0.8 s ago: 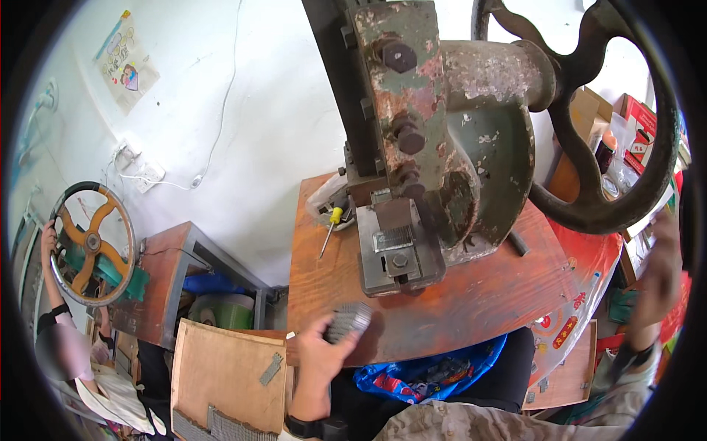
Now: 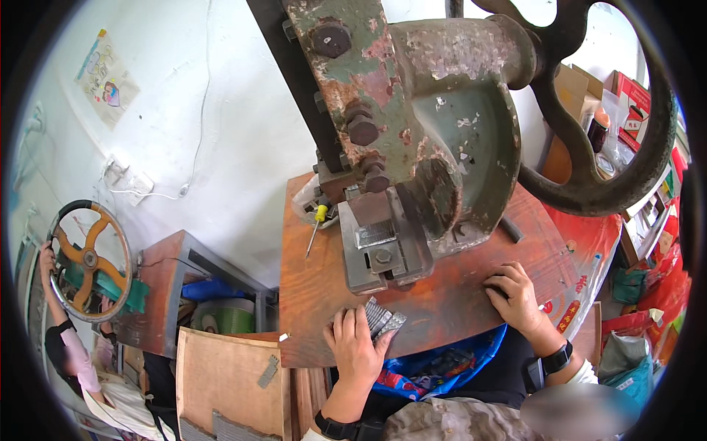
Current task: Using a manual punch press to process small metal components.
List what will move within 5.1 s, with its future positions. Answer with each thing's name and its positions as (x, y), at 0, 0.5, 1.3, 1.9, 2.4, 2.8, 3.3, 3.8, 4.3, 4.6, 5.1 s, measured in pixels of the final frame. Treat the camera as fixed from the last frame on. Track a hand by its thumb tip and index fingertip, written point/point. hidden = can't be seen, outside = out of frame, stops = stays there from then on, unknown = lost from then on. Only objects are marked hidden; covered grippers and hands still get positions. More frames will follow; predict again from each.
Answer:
stack of small metal strips: (382, 321) (382, 324) (373, 317) (412, 388) (189, 440) (185, 436) (185, 436) (185, 436) (185, 436) (185, 436) hidden
stack of small metal strips: hidden hidden hidden hidden hidden (223, 424) (220, 422) (222, 421) (214, 404) (340, 251) (373, 233)
left hand: (393, 330)/(361, 308) (388, 331)/(361, 310) (369, 327)/(354, 303) (400, 379)/(413, 372) (209, 415)/(199, 410) (228, 432)/(216, 415) (226, 431)/(212, 415) (229, 432)/(215, 417) (223, 405)/(211, 394) (347, 264)/(329, 249) (379, 228)/(374, 206)
right hand: (490, 292)/(488, 283) (490, 291)/(488, 283) (488, 293)/(488, 284) (484, 290)/(483, 283) (499, 280)/(497, 275) (510, 271)/(506, 265) (512, 268)/(508, 263) (513, 267)/(509, 262) (494, 284)/(492, 279) (492, 288)/(491, 283) (487, 293)/(487, 286)

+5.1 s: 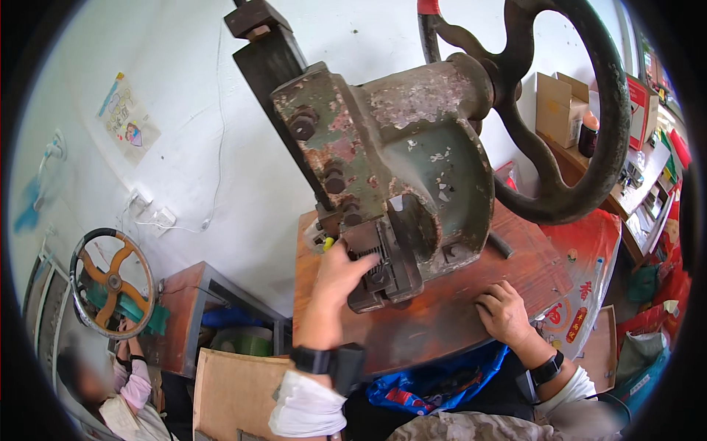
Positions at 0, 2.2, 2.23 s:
stack of small metal strips: (370, 260) (381, 254) (382, 253)
right hand: (480, 308)/(479, 300) (379, 265)/(390, 229) (381, 264)/(391, 228)

